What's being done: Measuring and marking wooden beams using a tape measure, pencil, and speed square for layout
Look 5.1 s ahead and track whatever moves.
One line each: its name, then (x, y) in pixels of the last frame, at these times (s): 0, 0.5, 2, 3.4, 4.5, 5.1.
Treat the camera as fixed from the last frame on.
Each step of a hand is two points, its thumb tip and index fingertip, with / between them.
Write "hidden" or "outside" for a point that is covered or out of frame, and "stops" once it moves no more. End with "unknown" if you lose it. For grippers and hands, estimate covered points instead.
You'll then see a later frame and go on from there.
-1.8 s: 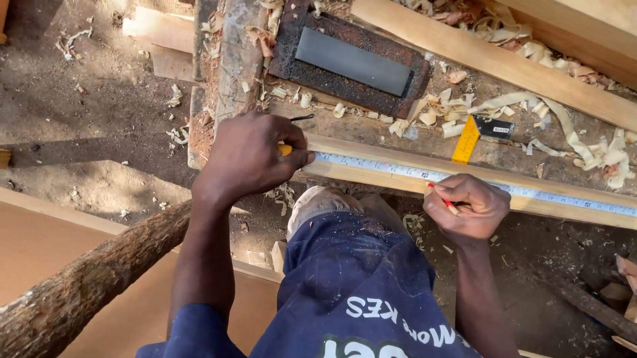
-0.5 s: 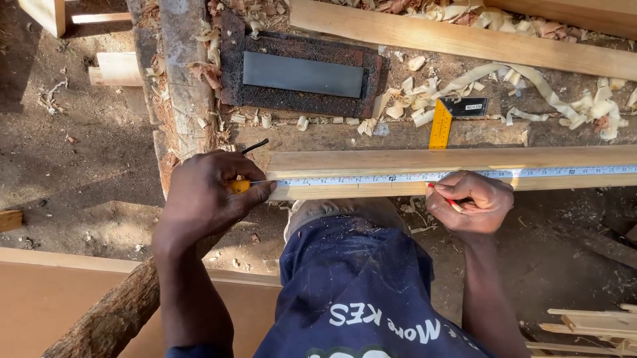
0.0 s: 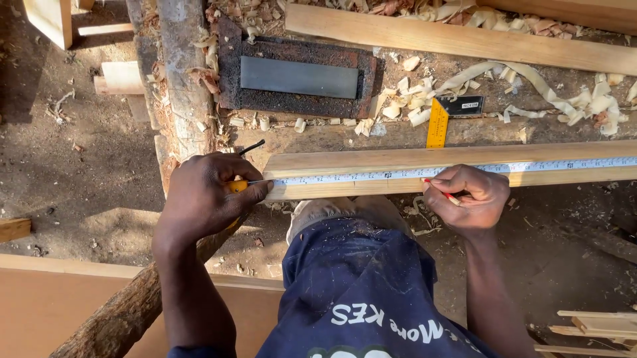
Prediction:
yellow tape measure: (235, 186) (239, 189) (239, 195) (239, 200) (232, 202) (220, 202)
red pencil: (444, 193) (491, 198) (506, 198) (530, 192) (592, 190) (606, 190)
left hand: (269, 184)/(260, 192) (271, 187)/(260, 192) (272, 192)/(261, 193) (273, 192)/(261, 194) (266, 190)/(254, 196) (250, 189)/(241, 195)
right hand: (425, 185)/(437, 189) (470, 184)/(482, 192) (490, 183)/(498, 189) (515, 183)/(524, 194) (578, 181)/(587, 189) (591, 179)/(601, 190)

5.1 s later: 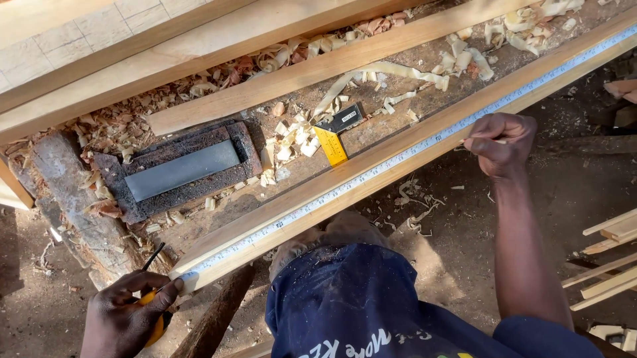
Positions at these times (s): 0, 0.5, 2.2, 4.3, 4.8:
yellow tape measure: (150, 310) (150, 306) (351, 187) hidden hidden
red pencil: (483, 140) (490, 129) (564, 156) (345, 108) hidden
yellow and black try square: (334, 135) (334, 135) (334, 135) (350, 143) (351, 108)
left hand: (176, 284)/(172, 293) (178, 283)/(173, 290) (385, 188)/(381, 181) unknown
right hand: (467, 135)/(479, 142) (476, 124)/(486, 129) (569, 154)/(573, 150) (357, 121)/(345, 100) (364, 95)/(361, 67)

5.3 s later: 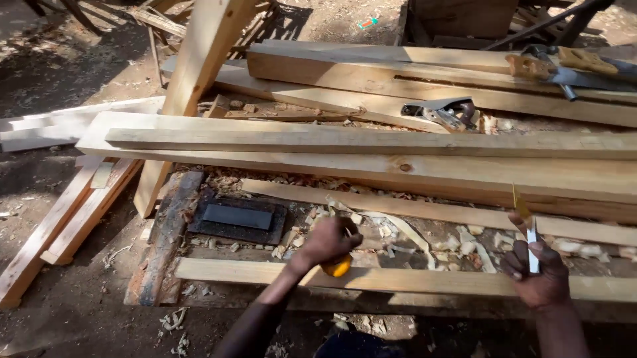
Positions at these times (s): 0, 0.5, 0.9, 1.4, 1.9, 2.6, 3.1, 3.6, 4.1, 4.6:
yellow tape measure: (337, 266) (328, 221) stops
red pencil: hidden hidden hidden (475, 287) (462, 275) (484, 273) (510, 300) (510, 274) (538, 297) (533, 274)
yellow and black try square: (526, 227) (453, 278) (446, 257) (453, 254) (454, 252) (480, 255) (485, 256) (510, 257) (523, 258) (548, 258)
left hand: (363, 237)/(360, 236) (459, 310)/(458, 271) (437, 308)/(449, 286) (432, 308)/(453, 289) (429, 309)/(454, 289) (459, 310)/(474, 291) (461, 310)/(482, 290) (482, 311)/(508, 292) (495, 312)/(517, 294) (521, 312)/(539, 293)
right hand: (531, 248)/(509, 216) (443, 313)/(430, 316) (440, 303)/(444, 330) (469, 286)/(473, 275) (462, 277)/(459, 268) (485, 276)/(483, 268) (514, 301)/(510, 300) (512, 276)/(509, 269) (545, 302)/(539, 298) (539, 283)/(533, 275)

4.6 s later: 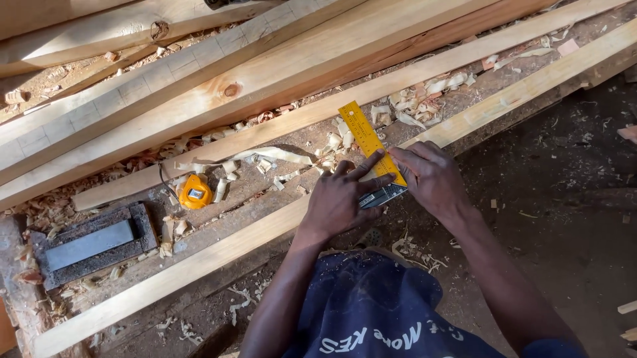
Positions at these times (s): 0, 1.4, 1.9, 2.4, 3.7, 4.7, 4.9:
red pencil: (392, 155) (449, 132) (454, 136) (499, 125) (494, 118) (511, 113) (501, 101)
yellow and black try square: (373, 155) (429, 132) (436, 129) (450, 120) (460, 112) (473, 101) (483, 97)
left hand: (384, 207)/(396, 177) (434, 183)/(448, 151) (442, 183)/(453, 149) (451, 174)/(464, 144) (463, 168)/(478, 137) (481, 156)/(490, 130) (487, 154)/(500, 124)
right hand: (399, 162)/(393, 156) (453, 136)/(448, 129) (462, 139)/(450, 137) (502, 129)/(496, 121) (496, 122)/(490, 117) (513, 115)/(507, 109) (505, 103)/(498, 100)

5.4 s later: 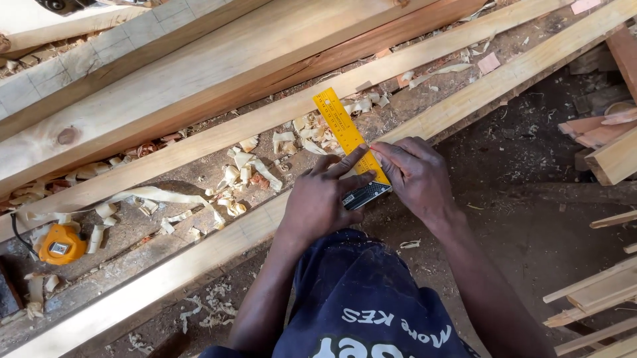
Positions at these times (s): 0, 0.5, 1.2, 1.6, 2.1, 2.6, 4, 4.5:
red pencil: (374, 150) (408, 142) (419, 168) (434, 122) (427, 116) (466, 108) (500, 131) (504, 74)
yellow and black try square: (352, 145) (374, 134) (376, 131) (400, 119) (405, 112) (426, 101) (466, 84) (484, 71)
left hand: (358, 212)/(372, 181) (378, 199)/(392, 167) (382, 196)/(398, 162) (404, 181)/(421, 147) (410, 178)/(427, 145) (431, 163)/(446, 133) (469, 146)/(485, 115) (489, 136)/(506, 103)
right hand: (379, 155)/(372, 150) (411, 143)/(406, 137) (429, 167)/(419, 169) (437, 125)/(431, 117) (434, 120)/(424, 115) (471, 110)/(466, 102) (506, 130)/(498, 130) (509, 79)/(502, 73)

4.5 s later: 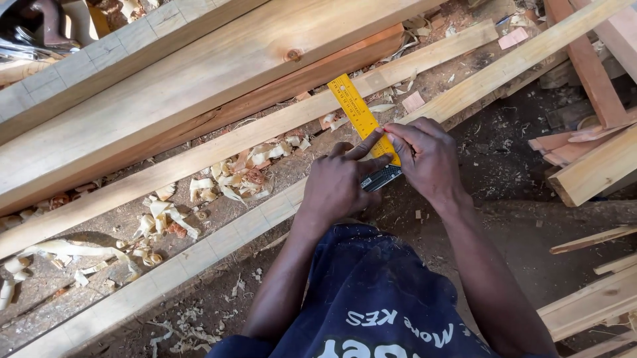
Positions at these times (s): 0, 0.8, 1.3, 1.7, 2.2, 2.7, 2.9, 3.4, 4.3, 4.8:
red pencil: (388, 132) (412, 119) (448, 107) (463, 145) (464, 90) (480, 114) (509, 108) (492, 88) (526, 65) (556, 66)
yellow and black try square: (366, 130) (393, 117) (414, 106) (420, 105) (443, 87) (447, 91) (455, 88) (470, 80) (505, 56) (520, 51)
left hand: (373, 196)/(391, 161) (398, 182)/(416, 149) (417, 168)/(434, 135) (426, 166)/(442, 133) (452, 150)/(462, 118) (451, 154)/(465, 123) (455, 153)/(474, 119) (470, 142)/(486, 109) (503, 122)/(517, 89) (518, 111)/(535, 79)
right hand: (392, 137)/(386, 130) (416, 122)/(411, 117) (450, 112)/(448, 104) (468, 140)/(464, 143) (466, 95)/(462, 85) (486, 106)/(476, 108) (518, 106)/(504, 104) (499, 87)/(489, 89) (521, 67)/(515, 60) (561, 68)/(555, 66)

